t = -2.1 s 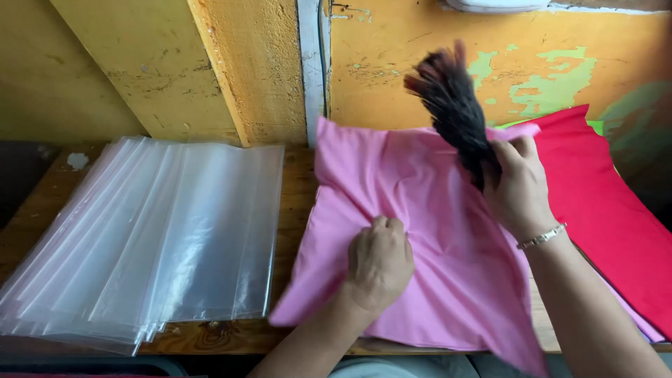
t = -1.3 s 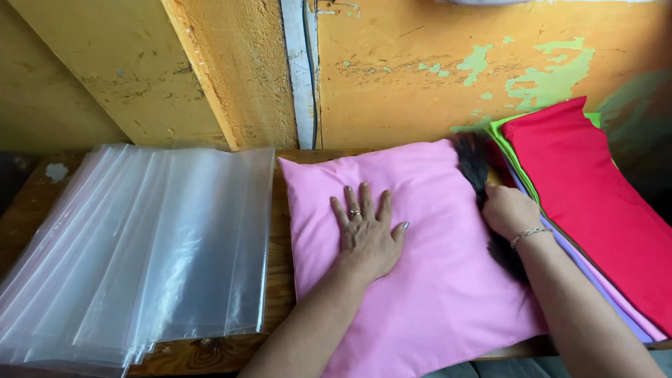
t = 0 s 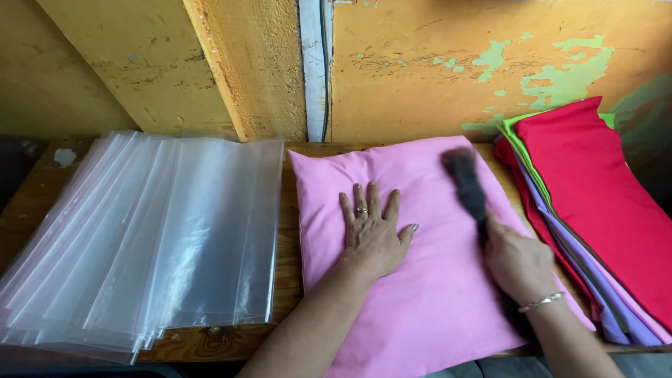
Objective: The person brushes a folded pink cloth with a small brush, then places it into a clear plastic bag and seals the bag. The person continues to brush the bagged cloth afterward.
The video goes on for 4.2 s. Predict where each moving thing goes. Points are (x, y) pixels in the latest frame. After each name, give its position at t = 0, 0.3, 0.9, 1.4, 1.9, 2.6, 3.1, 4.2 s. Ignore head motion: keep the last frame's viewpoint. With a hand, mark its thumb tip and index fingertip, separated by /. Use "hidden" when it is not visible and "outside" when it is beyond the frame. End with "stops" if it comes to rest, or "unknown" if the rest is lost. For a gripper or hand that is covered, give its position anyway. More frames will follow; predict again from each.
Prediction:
pink fabric cushion: (418, 250) (418, 250) (418, 250) (418, 250) (418, 256) (514, 139) (463, 217) (415, 248)
black feather brush: (488, 233) (526, 242) (545, 267) (482, 242) (499, 194) (586, 222) (662, 245) (489, 226)
left hand: (413, 226)/(395, 190) (414, 223)/(394, 189) (413, 224)/(392, 190) (411, 226)/(391, 189) (351, 200)/(295, 175) (355, 201)/(355, 204) (434, 262)/(423, 201) (424, 226)/(407, 191)
right hand: (493, 239)/(487, 212) (526, 242)/(534, 213) (545, 266)/(545, 239) (494, 252)/(483, 223) (496, 189)/(492, 185) unknown

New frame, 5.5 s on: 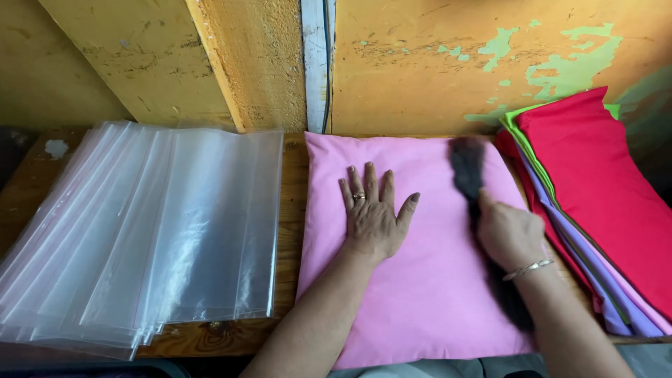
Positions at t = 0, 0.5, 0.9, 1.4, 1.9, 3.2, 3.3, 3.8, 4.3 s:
pink fabric cushion: (417, 242) (417, 242) (417, 242) (417, 242) (417, 242) (393, 239) (413, 232) (420, 238) (420, 238)
black feather brush: (483, 226) (425, 268) (547, 269) (546, 249) (473, 215) (504, 282) (484, 303) (458, 247) (505, 173)
left hand: (414, 197)/(387, 170) (394, 184)/(370, 162) (407, 188)/(377, 165) (446, 222)/(429, 186) (445, 256)/(444, 222) (442, 226)/(405, 190) (441, 242)/(431, 193) (431, 209)/(412, 164) (427, 218)/(394, 177)
right hand: (487, 218)/(479, 199) (446, 278)/(434, 243) (543, 261)/(549, 237) (538, 227)/(537, 213) (474, 200)/(463, 181) (505, 297)/(499, 275) (502, 320)/(487, 294) (476, 260)/(459, 229) (502, 159)/(511, 176)

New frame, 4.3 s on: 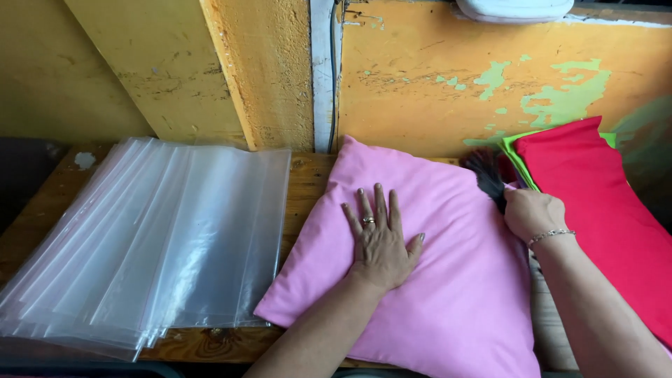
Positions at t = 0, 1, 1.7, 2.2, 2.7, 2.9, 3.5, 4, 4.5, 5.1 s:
pink fabric cushion: (418, 257) (418, 257) (418, 257) (418, 257) (418, 257) (416, 264) (424, 271) (417, 267) stops
black feather brush: (502, 197) (378, 217) (376, 203) (479, 192) (514, 227) (547, 257) (506, 208) (415, 267) (474, 253) (515, 238)
left hand: (422, 235)/(392, 195) (423, 239)/(393, 213) (414, 227)/(374, 189) (412, 229)/(390, 192) (408, 239)/(390, 204) (403, 239)/(386, 208) (407, 223)/(393, 216) (396, 232)/(384, 213) (403, 227)/(386, 198) (402, 228)/(387, 198)
right hand: (498, 183)/(508, 201) (381, 212)/(363, 207) (384, 209)/(381, 204) (493, 196)/(484, 192) (528, 237)/(519, 218) (525, 240)/(543, 265) (498, 222)/(524, 214) (416, 245)/(411, 236) (465, 215)/(470, 216) (509, 206)/(511, 208)

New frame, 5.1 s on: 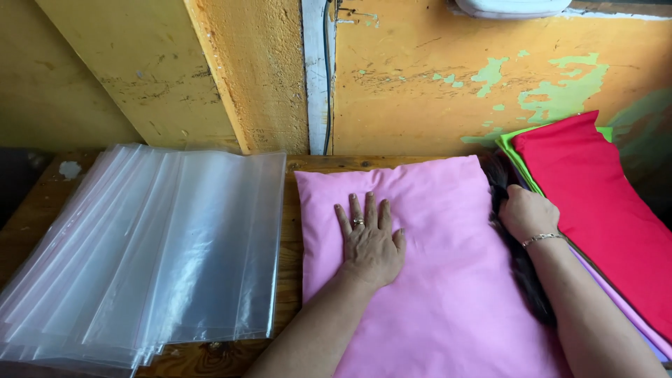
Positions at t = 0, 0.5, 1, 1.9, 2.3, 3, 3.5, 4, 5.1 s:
black feather brush: (514, 236) (478, 264) (424, 280) (449, 286) (491, 280) (513, 267) (458, 253) (432, 304) (490, 265)
left hand: (401, 233)/(385, 202) (403, 233)/(386, 201) (403, 239)/(384, 203) (384, 214)/(372, 189) stops
right hand: (508, 204)/(510, 206) (479, 231)/(479, 234) (446, 285)/(438, 271) (457, 275)/(454, 274) (480, 246)/(485, 245) (501, 218)/(508, 216) (445, 213)/(446, 212) (410, 248)/(410, 247) (485, 225)/(486, 221)

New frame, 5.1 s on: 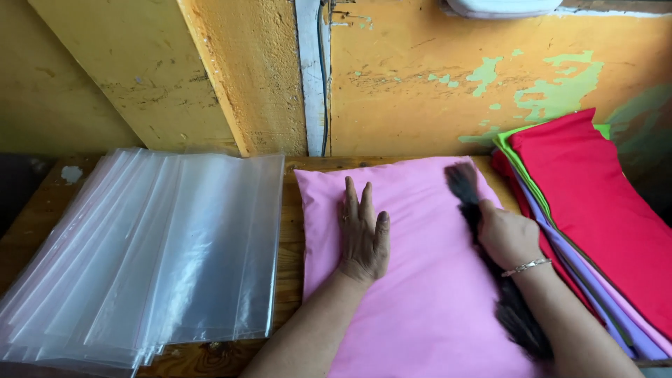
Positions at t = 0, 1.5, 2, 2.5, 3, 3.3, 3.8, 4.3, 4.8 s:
pink fabric cushion: (418, 268) (425, 259) (442, 232) (453, 246) (453, 246) (455, 254) (446, 238) (441, 242) (393, 250)
black feather brush: (491, 257) (545, 256) (534, 180) (440, 187) (514, 218) (510, 220) (428, 212) (529, 224) (456, 244)
left hand: (385, 211)/(368, 180) (376, 216)/(369, 214) (383, 204)/(378, 214) (423, 209)/(397, 178) (420, 237)/(393, 208) (379, 243)/(382, 242) (453, 251)/(421, 222) (431, 250)/(406, 210) (439, 226)/(412, 181)
right hand: (486, 217)/(487, 214) (556, 307)/(558, 294) (548, 204)/(561, 184) (458, 216)/(458, 208) (524, 241)/(526, 233) (524, 235)/(526, 234) (450, 234)/(447, 214) (541, 229)/(526, 206) (462, 254)/(457, 223)

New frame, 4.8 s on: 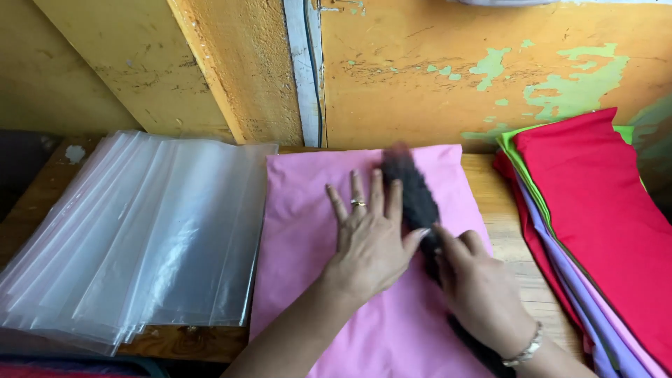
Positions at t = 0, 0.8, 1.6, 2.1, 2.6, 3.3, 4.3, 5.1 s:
pink fabric cushion: (373, 262) (373, 262) (373, 262) (373, 262) (373, 262) (373, 262) (415, 244) (393, 230)
black feather brush: (436, 252) (451, 240) (469, 233) (470, 235) (467, 237) (509, 212) hidden hidden
left hand: (417, 232)/(394, 184) (410, 241)/(394, 204) (390, 214)/(361, 172) (383, 209)/(360, 171) (395, 213)/(374, 185) (410, 235)/(391, 198) (386, 260)/(370, 222) (213, 225)/(185, 203)
right hand: (440, 263)/(439, 231) (453, 238)/(450, 213) (471, 235)/(472, 205) (474, 248)/(478, 218) (476, 255)/(472, 225) (479, 274)/(479, 260) (464, 198)/(465, 178) (428, 228)/(423, 200)

